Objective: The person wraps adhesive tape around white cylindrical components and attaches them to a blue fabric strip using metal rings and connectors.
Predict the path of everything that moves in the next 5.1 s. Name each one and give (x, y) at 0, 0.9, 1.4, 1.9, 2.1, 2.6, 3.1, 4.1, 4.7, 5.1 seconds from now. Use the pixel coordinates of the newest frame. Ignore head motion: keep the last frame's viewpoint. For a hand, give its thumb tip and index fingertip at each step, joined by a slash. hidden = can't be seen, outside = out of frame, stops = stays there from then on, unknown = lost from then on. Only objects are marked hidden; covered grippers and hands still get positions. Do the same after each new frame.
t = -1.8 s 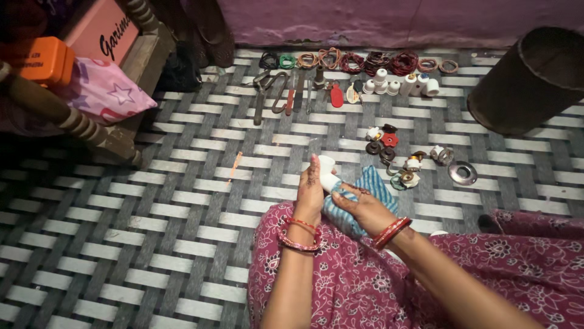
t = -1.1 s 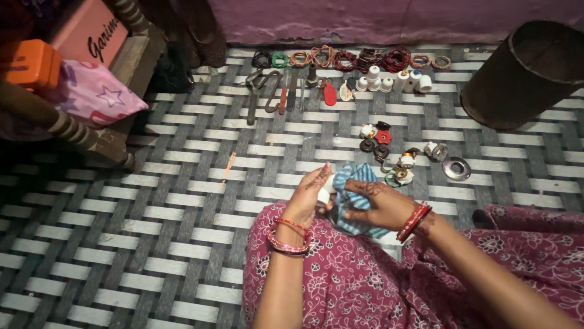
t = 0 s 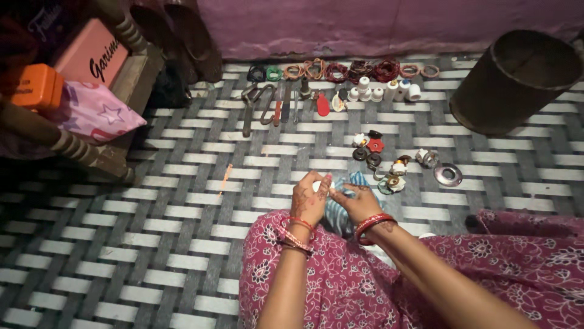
white plastic pipe elbow: (318, 186) (324, 183) (371, 150) (420, 125) (404, 128) (325, 114) (288, 124) (303, 139) (303, 137) (320, 127)
blue striped cloth: (345, 206) (350, 217) stops
left hand: (331, 177)/(323, 184) (316, 176)/(322, 178) (383, 157)/(365, 142) (400, 150)/(396, 131) (394, 135)/(389, 125) (323, 123)/(309, 104) (285, 127)/(269, 112) (300, 139)/(294, 140) (296, 131)/(288, 132) (310, 133)/(305, 120)
right hand: (332, 192)/(343, 187) (350, 196)/(350, 171) (378, 156)/(377, 141) (417, 132)/(423, 120) (399, 134)/(401, 121) (334, 120)/(327, 110) (294, 132)/(292, 116) (297, 144)/(302, 130) (306, 148)/(305, 129) (322, 135)/(322, 115)

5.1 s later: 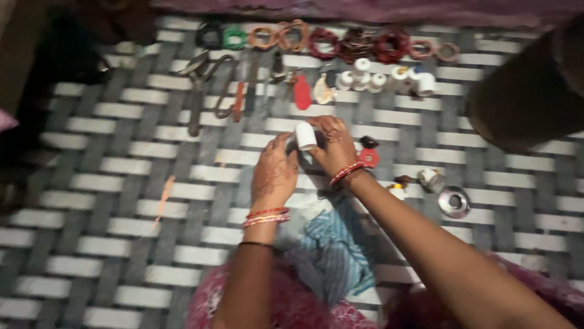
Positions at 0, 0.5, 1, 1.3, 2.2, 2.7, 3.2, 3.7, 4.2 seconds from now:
white plastic pipe elbow: (306, 135) (395, 117) (402, 104) (402, 104) (393, 123) stops
white plastic pipe elbow: (424, 85) (424, 85) (424, 85) (424, 85) (413, 89) (412, 89) (413, 89) (412, 86) (411, 85)
left hand: (294, 152)/(288, 133) (376, 140)/(382, 121) (396, 148)/(389, 137) (394, 146)/(393, 127) (398, 128)/(378, 111) (391, 130)/(375, 115) (388, 134)/(376, 121) (395, 132)/(377, 115) (393, 134)/(377, 115)
right hand: (310, 148)/(311, 122) (394, 125)/(404, 109) (422, 123)/(428, 117) (424, 111)/(439, 98) (406, 110)/(429, 93) (410, 102)/(406, 77) (407, 95)/(415, 65) (397, 91)/(399, 75) (402, 93)/(403, 74)

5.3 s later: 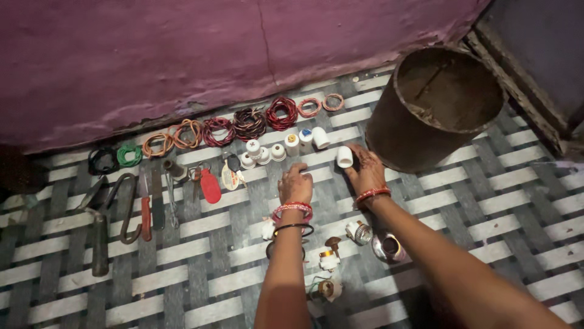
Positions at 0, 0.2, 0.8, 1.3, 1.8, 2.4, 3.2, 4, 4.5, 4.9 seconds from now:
white plastic pipe elbow: (345, 156) (350, 151) (347, 145) (348, 142) (346, 135) (336, 133) stops
left hand: (306, 176)/(304, 167) (307, 176)/(304, 166) (311, 176)/(307, 162) (325, 196)/(315, 158) (326, 197)/(316, 159) (326, 198)/(317, 159) (326, 198)/(314, 160) (316, 217)/(318, 200) (311, 310)/(303, 288) (308, 321)/(300, 298)
right hand: (344, 166)/(348, 147) (348, 160)/(351, 142) (339, 162)/(357, 128) (340, 154)/(348, 129) (340, 146)/(346, 123) (334, 150)/(342, 125) (331, 167)/(346, 140) (337, 199)/(331, 182) (375, 210)/(373, 201) (359, 227)/(360, 209)

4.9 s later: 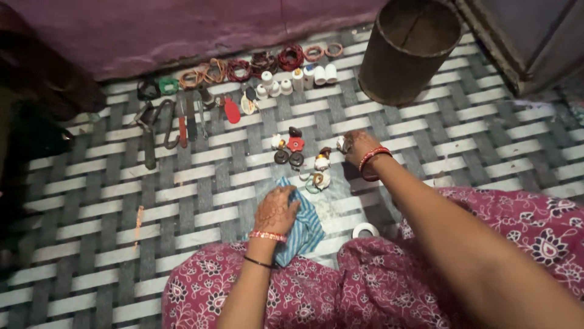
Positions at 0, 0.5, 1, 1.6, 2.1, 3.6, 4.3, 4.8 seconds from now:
blue striped cloth: (297, 222) (294, 223) (286, 230) (286, 230) (286, 230) (279, 240) outside outside
white tape roll: (365, 232) (365, 232) (365, 232) (332, 211) (270, 179) (237, 203) (241, 202) (233, 200)
white and metal tap valve: (345, 143) (318, 158) (323, 163) stops
left hand: (298, 203)/(293, 189) (299, 201)/(293, 187) (319, 217)/(314, 210) (334, 226)/(328, 218) (281, 190)/(274, 185) (234, 203)/(232, 207) (236, 212)/(239, 213) (229, 210)/(234, 211)
right hand: (345, 152)/(347, 138) (324, 171)/(329, 150) (330, 202)/(331, 190) (331, 182)/(340, 167) (301, 184)/(307, 168) (306, 174)/(306, 176) (296, 210)/(315, 212) (229, 178)/(244, 193)

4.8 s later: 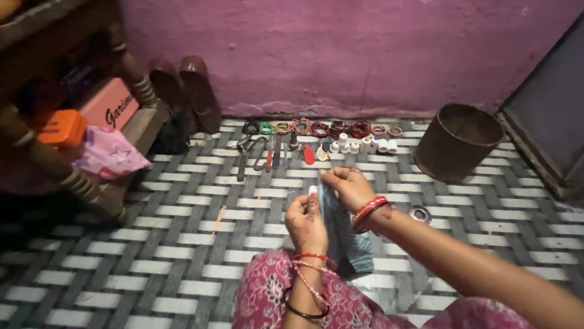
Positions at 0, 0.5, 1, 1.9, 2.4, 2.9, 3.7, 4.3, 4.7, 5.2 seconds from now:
blue striped cloth: (344, 233) (327, 197) (317, 187) (319, 187) (316, 188) (319, 190) (319, 180) (300, 183) (296, 188) (289, 160)
white tape roll: (314, 194) hidden hidden hidden hidden (299, 171) (301, 179) hidden hidden hidden
left hand: (314, 196)/(315, 199) (302, 190)/(304, 185) (299, 200)/(301, 194) (303, 189)/(304, 183) (301, 189)/(302, 182) (288, 182)/(294, 179) (296, 186)/(300, 181) (275, 199)/(281, 190) (269, 196)/(268, 184) (258, 165)/(252, 154)
right hand: (322, 173)/(328, 186) (320, 188)/(309, 180) (303, 185)/(302, 172) (304, 169)/(313, 167) (304, 175)/(315, 169) (325, 175)/(325, 176) (304, 172)/(301, 161) (276, 175)/(275, 169) (269, 169)/(278, 168) (259, 148)/(263, 140)

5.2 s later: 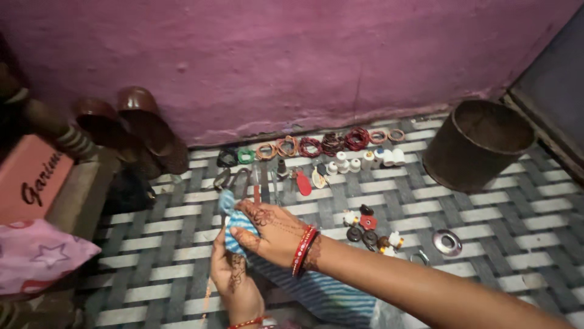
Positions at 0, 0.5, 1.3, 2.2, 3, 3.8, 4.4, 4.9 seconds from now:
blue striped cloth: (292, 274) (286, 280) (288, 283) (279, 284) (271, 271) (271, 261) (277, 264) (277, 267)
white tape roll: hidden (233, 245) hidden (245, 260) hidden hidden (252, 258) hidden
left hand: (240, 249)/(227, 227) (255, 256)/(220, 221) (240, 256)/(242, 250) (233, 265)/(239, 255) (238, 262)/(255, 248) (239, 263)/(255, 245) (240, 261)/(257, 244) (251, 263)/(264, 243)
right hand: (237, 233)/(239, 210) (231, 219)/(230, 213) (241, 242)/(254, 218) (259, 267)/(259, 261) (263, 298)/(256, 267) (261, 307)/(252, 256) (270, 301)/(265, 250) (267, 304)/(252, 253)

